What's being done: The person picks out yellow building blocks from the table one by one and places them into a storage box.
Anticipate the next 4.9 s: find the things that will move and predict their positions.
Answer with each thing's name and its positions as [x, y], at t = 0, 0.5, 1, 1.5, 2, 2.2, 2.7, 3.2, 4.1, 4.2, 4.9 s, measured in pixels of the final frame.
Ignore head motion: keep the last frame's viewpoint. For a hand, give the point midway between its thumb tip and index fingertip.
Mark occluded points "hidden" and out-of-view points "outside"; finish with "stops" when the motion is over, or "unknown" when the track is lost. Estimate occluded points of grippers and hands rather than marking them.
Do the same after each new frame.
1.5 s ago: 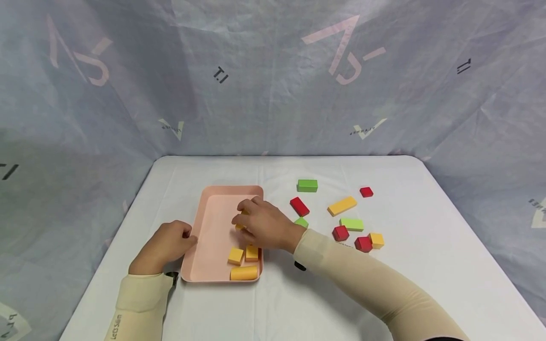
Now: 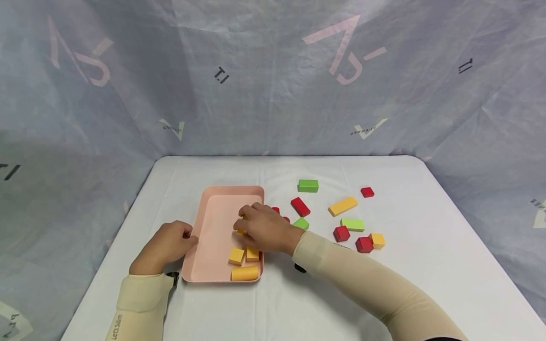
right hand: [239, 236] [240, 236] [241, 237] [242, 236] [248, 233] [251, 232] [258, 227] [267, 223] [274, 223] [275, 224] [283, 225]

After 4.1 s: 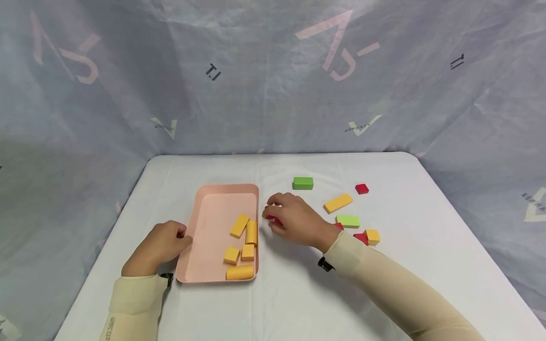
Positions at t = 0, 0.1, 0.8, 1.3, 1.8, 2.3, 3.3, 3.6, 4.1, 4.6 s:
right hand: [269, 222] [270, 222] [277, 224] [281, 223] [289, 222] [295, 220] [310, 215] [313, 213] [320, 210] [324, 209]

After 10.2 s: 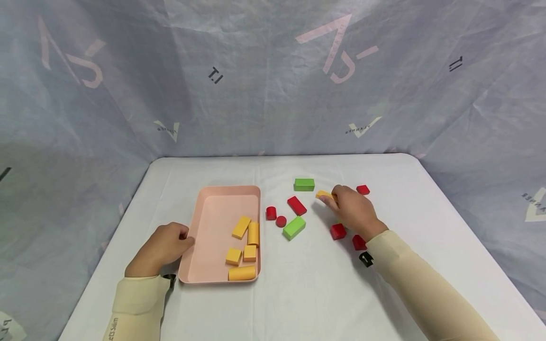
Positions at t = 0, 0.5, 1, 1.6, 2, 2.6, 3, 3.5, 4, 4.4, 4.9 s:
long flat yellow block: [326, 195] [321, 194] [316, 194] [309, 196] [303, 200] [295, 201] [288, 204] [282, 207] [275, 212] [274, 213] [268, 217]
right hand: [328, 202] [323, 198] [318, 199] [313, 200] [308, 203] [301, 206] [293, 209] [288, 213] [282, 216] [281, 217] [275, 220]

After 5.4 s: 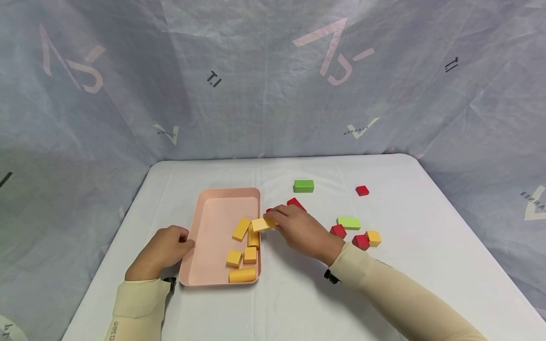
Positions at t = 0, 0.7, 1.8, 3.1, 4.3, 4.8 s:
long flat yellow block: [264, 224] [253, 230] [242, 242] [236, 244] stops
right hand: [271, 227] [260, 231] [249, 241] [245, 245] [248, 245] [252, 241]

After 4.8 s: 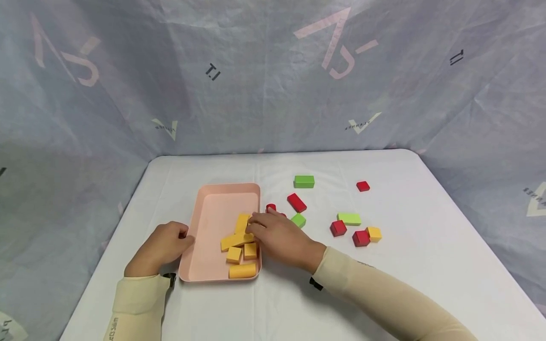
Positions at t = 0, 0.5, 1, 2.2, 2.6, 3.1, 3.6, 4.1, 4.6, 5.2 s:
right hand: [252, 238] [259, 237] [266, 236] [279, 234] [283, 233] [289, 234] [296, 233] [300, 232] [306, 233] [311, 234]

